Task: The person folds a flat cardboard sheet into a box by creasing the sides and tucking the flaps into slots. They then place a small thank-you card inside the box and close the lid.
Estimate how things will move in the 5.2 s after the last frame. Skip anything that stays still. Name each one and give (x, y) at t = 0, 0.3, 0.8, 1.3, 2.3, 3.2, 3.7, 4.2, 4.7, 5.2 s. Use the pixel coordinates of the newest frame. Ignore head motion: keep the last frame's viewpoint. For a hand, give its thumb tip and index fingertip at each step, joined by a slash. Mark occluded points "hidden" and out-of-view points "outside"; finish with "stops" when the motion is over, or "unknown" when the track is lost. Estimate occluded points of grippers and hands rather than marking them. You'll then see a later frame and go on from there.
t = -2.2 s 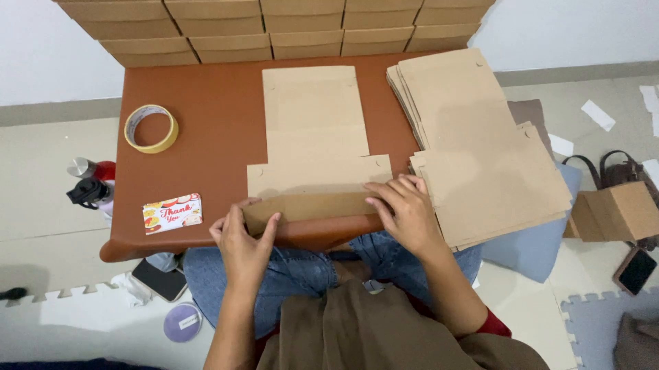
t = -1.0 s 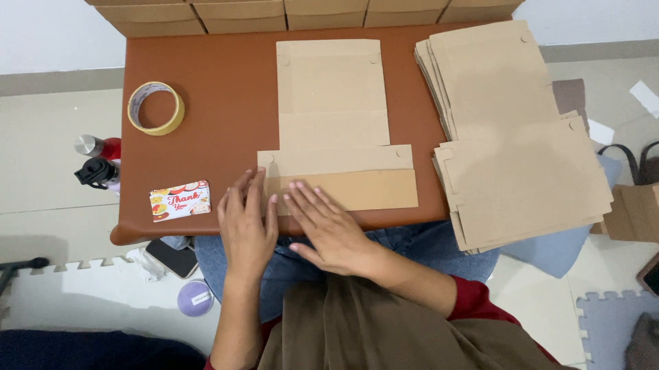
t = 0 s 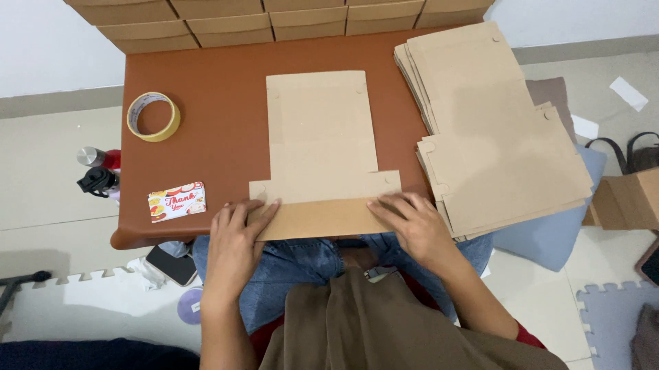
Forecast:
brown cardboard box blank: (323, 159) (318, 162) (319, 152) (322, 152) (322, 165) (319, 167) (321, 168) (323, 149) (323, 137) (317, 144)
left hand: (267, 235)/(278, 209) (251, 194)/(234, 179) (317, 202)/(277, 162) (278, 159)/(241, 123) (333, 178)/(318, 142) (332, 179)/(318, 143) (330, 176)/(339, 155) (316, 158)/(317, 146) (332, 206)/(337, 196) (328, 208)/(316, 201)
right hand: (389, 220)/(369, 206) (372, 222)/(367, 220) (348, 194)/(359, 160) (343, 195)/(351, 171) (362, 187)/(388, 149) (327, 123)/(333, 102) (363, 201)/(374, 176) (387, 114)/(380, 103) (371, 56)/(354, 53) (360, 73)/(334, 57)

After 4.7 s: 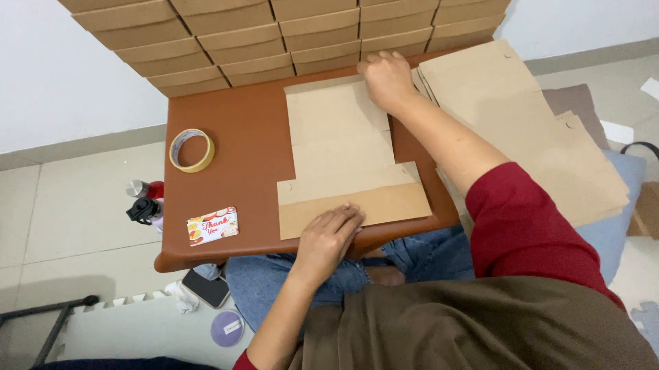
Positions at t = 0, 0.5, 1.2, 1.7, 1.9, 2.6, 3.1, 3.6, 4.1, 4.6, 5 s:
brown cardboard box blank: (346, 159) (341, 167) (344, 183) (349, 188) (346, 187) (350, 168) (340, 140) (316, 168) (338, 175) (346, 170) (310, 180)
left hand: (358, 225)/(362, 215) (355, 227)/(343, 220) (356, 226)/(335, 183) (357, 226)/(331, 185) (356, 226)/(332, 185) (355, 224)/(336, 189) (326, 217)/(293, 182) (336, 266)/(330, 247) (305, 219)/(272, 192) (245, 174)/(222, 157) (196, 214)/(192, 211)
right hand: (387, 81)/(370, 80) (378, 99)/(352, 88) (367, 189)/(355, 167) (308, 178)/(293, 150) (339, 183)/(325, 151) (379, 144)/(378, 146) (368, 83)/(366, 53) (352, 239)/(348, 236) (405, 233)/(413, 219) (406, 222)/(415, 216) (393, 210)/(402, 204)

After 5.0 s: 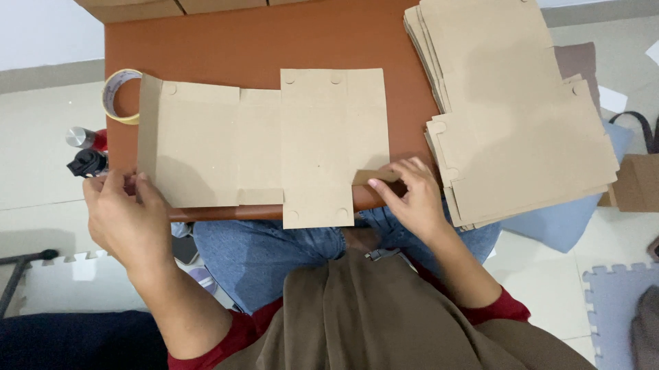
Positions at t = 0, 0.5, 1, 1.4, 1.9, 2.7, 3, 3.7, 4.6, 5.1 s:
brown cardboard box blank: (278, 144) (272, 145) (269, 139) (269, 137) (262, 135) (263, 129) (298, 111) (282, 115) stops
left hand: (140, 180)/(135, 176) (347, 195)/(353, 185) (354, 229)/(349, 182) (292, 199)/(303, 177) (299, 169)/(285, 148) (307, 157)/(286, 144) (315, 144)/(300, 113) (317, 175)/(295, 142) (333, 186)/(300, 140) (332, 186)/(298, 141)
right hand: (371, 182)/(382, 174) (363, 180)/(355, 176) (387, 185)/(372, 181) (375, 185)/(369, 181) (337, 210)/(326, 187) (358, 182)/(358, 140) (374, 190)/(373, 165) (362, 182)/(386, 147) (351, 184)/(334, 164) (335, 154)/(366, 111)

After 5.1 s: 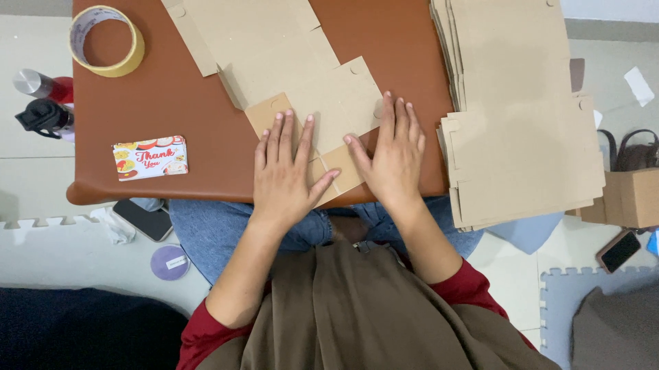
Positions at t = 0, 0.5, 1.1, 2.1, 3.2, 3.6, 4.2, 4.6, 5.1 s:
brown cardboard box blank: (290, 87) (290, 87) (273, 84) (271, 86) (268, 86) (267, 84) (267, 87) (281, 112) (282, 113)
left hand: (341, 172)/(311, 119) (340, 172)/(311, 119) (338, 174)/(306, 117) (338, 171)/(306, 122) (337, 171)/(307, 121) (345, 190)/(317, 133) (335, 205)/(319, 139) (304, 223)/(325, 187) (314, 220)/(302, 175)
right hand: (347, 138)/(387, 96) (343, 139)/(388, 79) (322, 156)/(321, 122) (321, 88)/(319, 42) (304, 43)/(293, 22) (264, 43)/outside (250, 25)/outside (273, 65)/(288, 20) (263, 28)/outside

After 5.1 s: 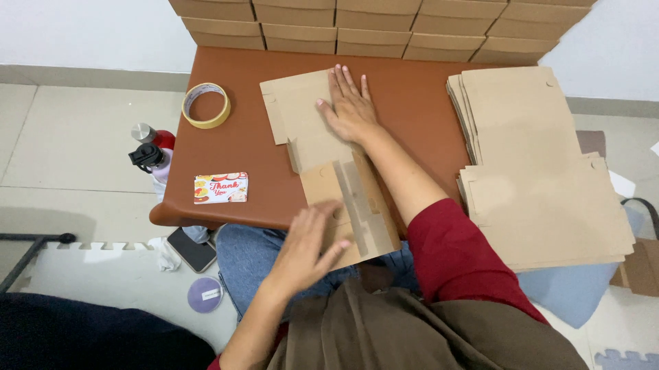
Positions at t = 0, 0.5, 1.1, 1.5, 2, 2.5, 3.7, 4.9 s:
brown cardboard box blank: (327, 159) (330, 157) (332, 159) (328, 160) (328, 160) (329, 158) (346, 151) (343, 161)
left hand: (349, 242)/(341, 206) (329, 169)/(301, 143) (313, 152)/(308, 131) (324, 122)/(289, 98) (310, 97)/(276, 77) (303, 84)/(289, 77) (242, 112)/(246, 107) (382, 208)/(386, 209)
right hand: (319, 100)/(332, 70) (324, 100)/(334, 71) (322, 99)/(335, 70) (321, 99)/(334, 71) (321, 100)/(335, 71) (322, 99)/(335, 70) (443, 145)/(439, 143) (418, 207)/(420, 205)

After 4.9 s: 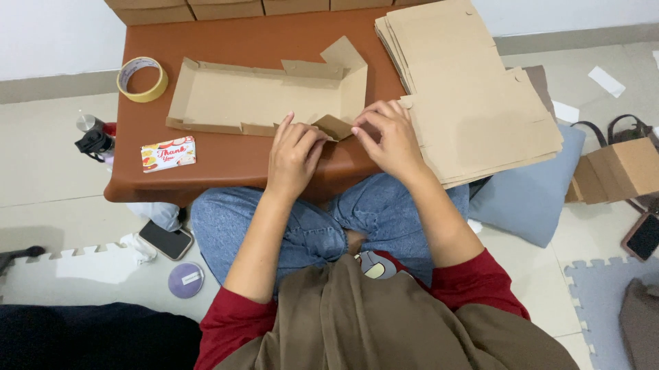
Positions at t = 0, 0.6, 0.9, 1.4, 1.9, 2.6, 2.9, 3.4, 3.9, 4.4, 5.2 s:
brown cardboard box blank: (273, 98) (268, 87) (266, 82) (264, 80) (267, 82) (319, 95) (317, 100) (317, 109) (316, 102) (314, 94) (313, 91)
left hand: (322, 140)/(325, 139) (328, 135)/(328, 140) (327, 134)/(324, 140) (327, 132)/(326, 139) (320, 129)/(326, 123) (258, 144)/(271, 136) (336, 177)/(334, 173) (306, 180)/(305, 181) (304, 163)/(301, 168) (303, 155)/(301, 156) (301, 153)/(301, 155)
right hand: (354, 131)/(355, 129) (336, 129)/(340, 126) (331, 129)/(334, 127) (333, 122)/(336, 126) (334, 120)/(326, 123) (375, 121)/(363, 132) (351, 149)/(343, 137) (335, 153)/(335, 154) (326, 156)/(328, 159) (317, 165)/(318, 174) (312, 159)/(318, 170)

